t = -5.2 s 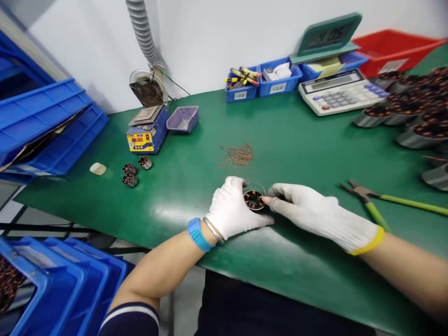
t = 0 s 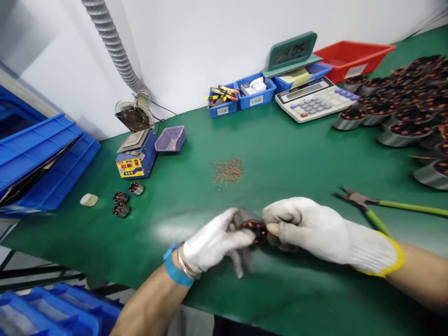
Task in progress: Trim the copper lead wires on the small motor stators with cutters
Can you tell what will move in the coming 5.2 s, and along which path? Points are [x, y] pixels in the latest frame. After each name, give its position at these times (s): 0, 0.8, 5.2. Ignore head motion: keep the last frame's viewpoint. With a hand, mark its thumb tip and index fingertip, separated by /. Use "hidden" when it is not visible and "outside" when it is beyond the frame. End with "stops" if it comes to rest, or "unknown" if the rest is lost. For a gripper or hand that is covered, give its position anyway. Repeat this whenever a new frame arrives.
small motor stator with copper windings: [255, 231] [249, 231] [271, 234]
left hand: [259, 236]/[259, 228] [263, 244]/[258, 216] [262, 245]/[265, 233]

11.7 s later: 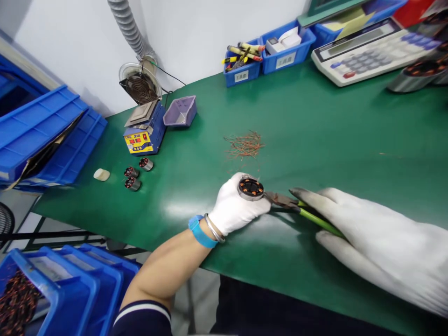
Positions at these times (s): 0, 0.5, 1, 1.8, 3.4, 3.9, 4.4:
small motor stator with copper windings: [251, 189] [251, 189] [252, 188] [252, 185] [270, 218] outside outside
left hand: [270, 203]/[258, 188] [269, 201]/[257, 188] [268, 197]/[253, 188] [271, 198]/[252, 178] [306, 212]/[290, 210] [277, 184]/[258, 174] [283, 184]/[256, 169]
right hand: [317, 228]/[301, 196] [319, 229]/[303, 200] [315, 226]/[302, 204] [307, 221]/[296, 193] [280, 221]/[263, 183] outside outside

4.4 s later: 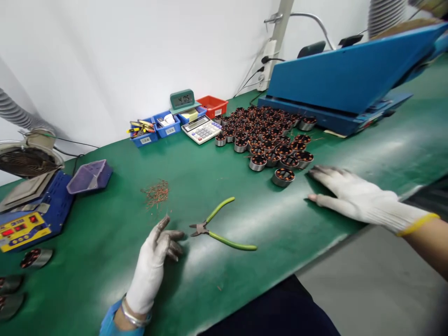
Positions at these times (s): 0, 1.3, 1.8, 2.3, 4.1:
small motor stator with copper windings: [8, 306] [8, 306] [84, 282] [146, 263] [188, 240]
left hand: [171, 229]/[167, 216] [150, 225]/[139, 211] [56, 272]/outside [158, 267]/[136, 269] [193, 252]/[182, 229]

